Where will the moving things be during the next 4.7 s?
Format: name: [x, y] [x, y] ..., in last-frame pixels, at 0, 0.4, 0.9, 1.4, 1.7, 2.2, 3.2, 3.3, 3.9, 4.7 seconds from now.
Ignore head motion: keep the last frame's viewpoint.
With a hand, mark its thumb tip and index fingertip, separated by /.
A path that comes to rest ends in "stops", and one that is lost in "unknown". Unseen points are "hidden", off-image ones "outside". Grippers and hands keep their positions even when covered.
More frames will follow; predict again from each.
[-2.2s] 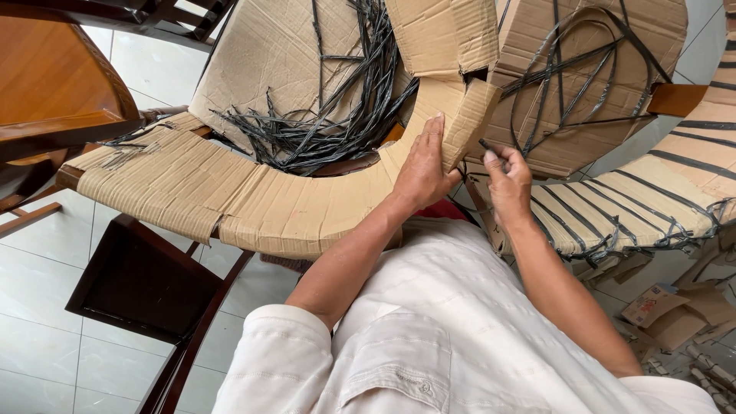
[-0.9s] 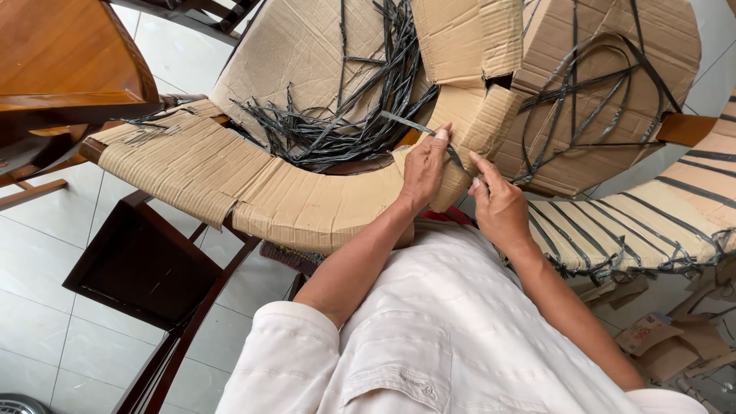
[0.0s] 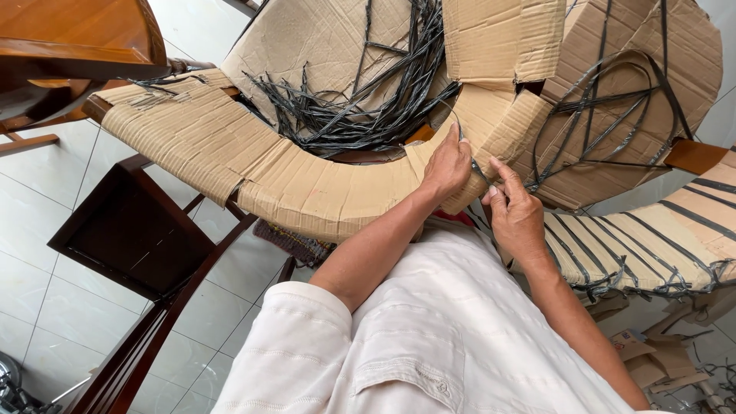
black plastic tying strap: [475, 168] [476, 168] [475, 167] [470, 180] [467, 189] [449, 189] [480, 190] [490, 186] [507, 178] [494, 173]
short folded cardboard sleeve: [495, 131] [496, 130] [490, 140] [477, 149] [469, 156] [449, 161] [499, 132] stops
left hand: [463, 143]/[455, 124] [464, 143]/[459, 120] [472, 137]/[459, 130] [470, 113]/[452, 122] [486, 100]/[464, 117] [499, 105]/[482, 113] [475, 188]/[501, 166] [475, 182]/[499, 167] [500, 181]/[506, 172] [487, 184]/[486, 185]
right hand: [496, 189]/[491, 159] [495, 187]/[490, 159] [502, 188]/[501, 186] [508, 197]/[499, 200] [504, 182]/[500, 172] [480, 160]/[486, 145] [511, 174]/[505, 188] [517, 178]/[510, 191] [506, 222]/[504, 236] [506, 184]/[503, 204]

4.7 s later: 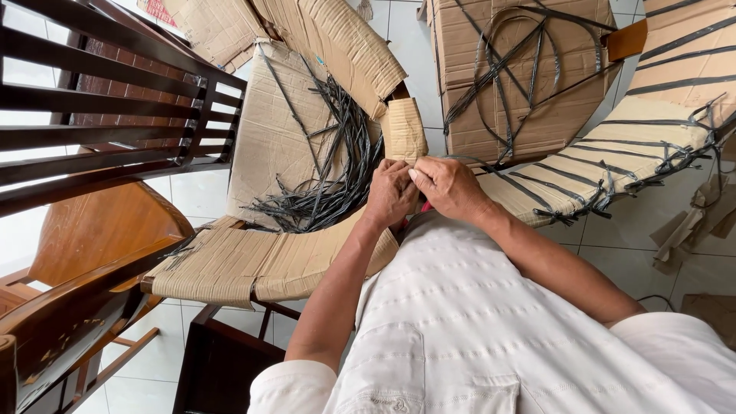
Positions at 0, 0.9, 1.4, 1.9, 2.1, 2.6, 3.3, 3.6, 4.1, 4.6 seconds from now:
black plastic tying strap: [411, 167] [422, 150] [428, 154] [423, 146] [433, 153] [427, 152] [435, 158] stops
left hand: [419, 177]/[421, 178] [431, 154]/[433, 151] [427, 150]/[438, 149] [431, 148]/[429, 156] [437, 150]/[433, 152] [438, 156]/[436, 159] [439, 166]/[438, 163] [439, 164]/[439, 167] [440, 158]/[442, 159] [431, 152]/[433, 158]
right hand: [414, 170]/[425, 184] [438, 150]/[437, 172] [445, 146]/[439, 167] [466, 169]/[463, 179] [466, 145]/[460, 154] [431, 168]/[434, 169] [439, 154]/[441, 159] [445, 151]/[442, 153] [445, 156]/[441, 143] [444, 158]/[434, 152]

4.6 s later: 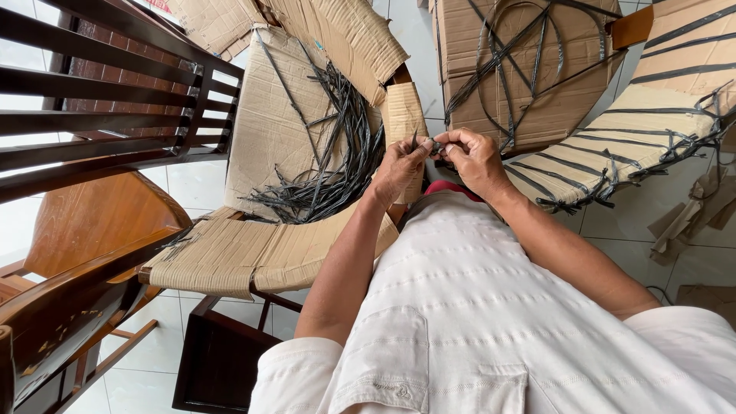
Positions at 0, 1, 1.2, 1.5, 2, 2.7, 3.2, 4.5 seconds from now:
black plastic tying strap: [435, 147] [431, 142] [431, 142] [435, 142] [431, 143] [436, 152] [444, 152] [411, 166]
left hand: [433, 141]/[434, 148] [443, 153]/[441, 151] [444, 154]/[441, 150] [446, 150]/[445, 149] [441, 151]/[443, 154] [441, 156]/[443, 159] [440, 154]/[443, 159] [410, 205]/[403, 181]
right hand: [446, 148]/[436, 141] [443, 139]/[445, 141] [445, 138]/[446, 140] [446, 135]/[448, 137] [455, 135]/[447, 119] [457, 143]/[457, 154] [466, 138]/[465, 151] [432, 156]/[421, 170]

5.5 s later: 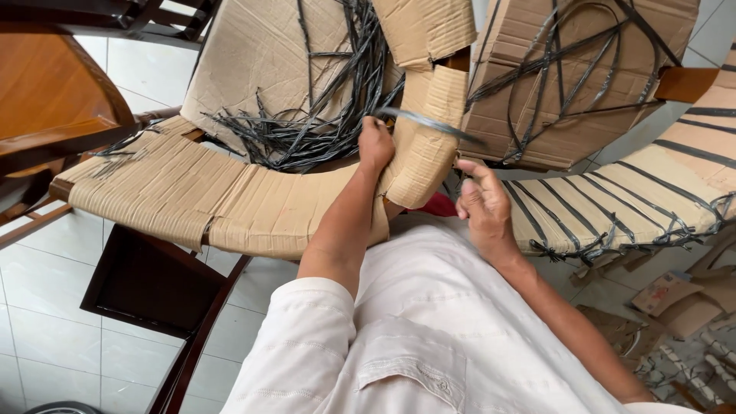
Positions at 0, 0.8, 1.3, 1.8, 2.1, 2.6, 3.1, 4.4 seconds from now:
black plastic tying strap: [425, 121] [389, 126] [422, 188] [443, 202] [458, 217] [453, 221] [382, 176] [405, 162]
left hand: [379, 123]/[379, 124] [407, 145]/[396, 163] [431, 175]/[438, 164] [395, 159]/[403, 152] [389, 158]/[398, 150] [398, 163]/[407, 154] [423, 179]/[430, 178] [419, 167]/[423, 164]
right hand: [467, 179]/[458, 168] [469, 196]/[462, 189] [431, 202]/[432, 200] [489, 246]/[488, 244] [514, 262]/[515, 260] [512, 291]/[515, 287] [352, 194]/[348, 190] [432, 175]/[432, 177]

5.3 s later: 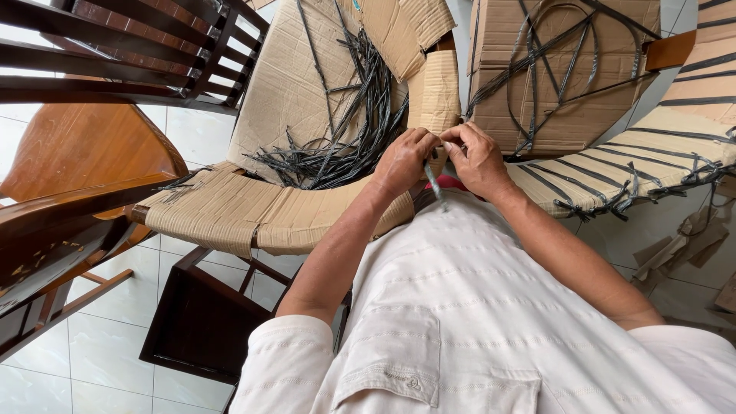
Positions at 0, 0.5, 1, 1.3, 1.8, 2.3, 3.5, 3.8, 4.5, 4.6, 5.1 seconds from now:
black plastic tying strap: [431, 168] [435, 171] [433, 153] [433, 148] [437, 147] [440, 153] [455, 143] [448, 152] [435, 148] [434, 147] [429, 144]
left hand: [434, 152]/[435, 149] [435, 147]/[435, 146] [434, 150]/[424, 152] [414, 153]/[402, 158] [431, 130]/[427, 128] [420, 122]/[428, 142] [447, 146]/[448, 142] [437, 138]/[440, 140] [430, 134]/[431, 142] [428, 132]/[430, 140] [416, 136]/[421, 134]
right hand: [446, 141]/[444, 137] [437, 140]/[428, 138] [447, 146]/[451, 149] [463, 149]/[468, 155] [461, 151]/[463, 160] [463, 153]/[464, 163] [473, 137]/[468, 139] [468, 161]/[460, 158] [442, 160]/[435, 159] [445, 161]/[435, 159] [441, 174]/[430, 146]

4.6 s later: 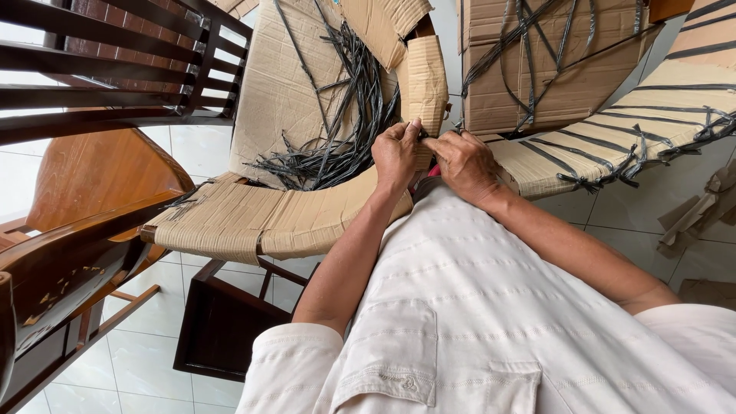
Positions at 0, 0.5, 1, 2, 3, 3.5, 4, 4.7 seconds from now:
left hand: [417, 121]/[420, 128] [405, 126]/[411, 123] [421, 134]/[419, 127] [419, 135]/[420, 135] [411, 137]/[409, 130] [413, 132]/[410, 126] [387, 143]/[372, 123] [250, 231]/[225, 252]
right hand: [436, 148]/[426, 147] [434, 162]/[420, 134] [433, 153]/[426, 135] [447, 135]/[441, 121] [440, 129]/[440, 134] [447, 132]/[445, 133] [460, 132]/[455, 115] [371, 239]/[340, 223]

